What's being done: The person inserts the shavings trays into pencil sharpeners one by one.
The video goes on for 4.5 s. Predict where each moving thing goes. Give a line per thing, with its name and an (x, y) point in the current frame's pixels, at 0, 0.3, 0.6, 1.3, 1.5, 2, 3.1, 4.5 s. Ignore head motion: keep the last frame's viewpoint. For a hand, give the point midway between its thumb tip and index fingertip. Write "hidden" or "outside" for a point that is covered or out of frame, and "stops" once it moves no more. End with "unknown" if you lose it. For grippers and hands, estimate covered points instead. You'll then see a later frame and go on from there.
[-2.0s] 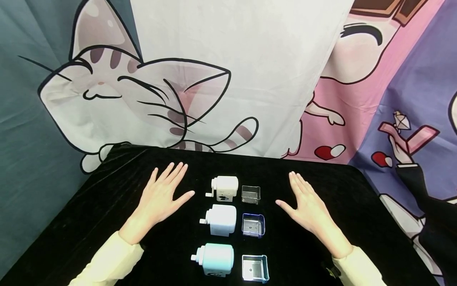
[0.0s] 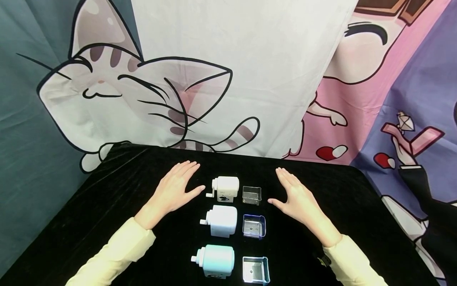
left hand: (200, 177) (202, 177) (205, 178) (214, 179) (216, 181) (219, 182) (228, 184) (232, 187)

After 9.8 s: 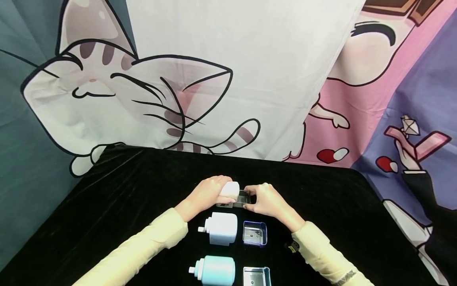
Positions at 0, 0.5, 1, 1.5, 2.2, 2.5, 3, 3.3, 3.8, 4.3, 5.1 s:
clear gray shavings tray: (241, 199) (239, 199) (238, 200) (236, 201) (235, 201) (235, 202) (236, 202) (235, 202) (233, 203) hidden hidden
right hand: (244, 202) (241, 201) (240, 201) (236, 199) (236, 200) (237, 200) (238, 200) (237, 200) (235, 201) stops

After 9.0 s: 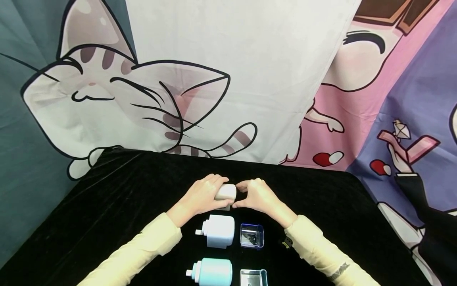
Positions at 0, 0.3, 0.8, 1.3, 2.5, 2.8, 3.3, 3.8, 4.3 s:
left hand: (229, 191) (229, 192) (229, 192) (228, 194) (227, 201) (227, 202) (226, 205) (224, 210) (224, 217)
right hand: (234, 198) (235, 198) (237, 197) (239, 196) (244, 204) (244, 207) (246, 210) (249, 215) (250, 221)

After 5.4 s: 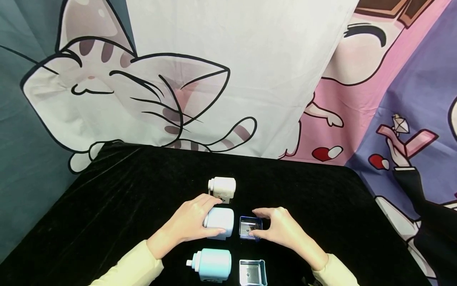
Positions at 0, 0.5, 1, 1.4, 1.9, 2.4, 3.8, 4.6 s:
right hand: (251, 224) (251, 228) (252, 230) (253, 231) (252, 231) (252, 231) (250, 232) (246, 232)

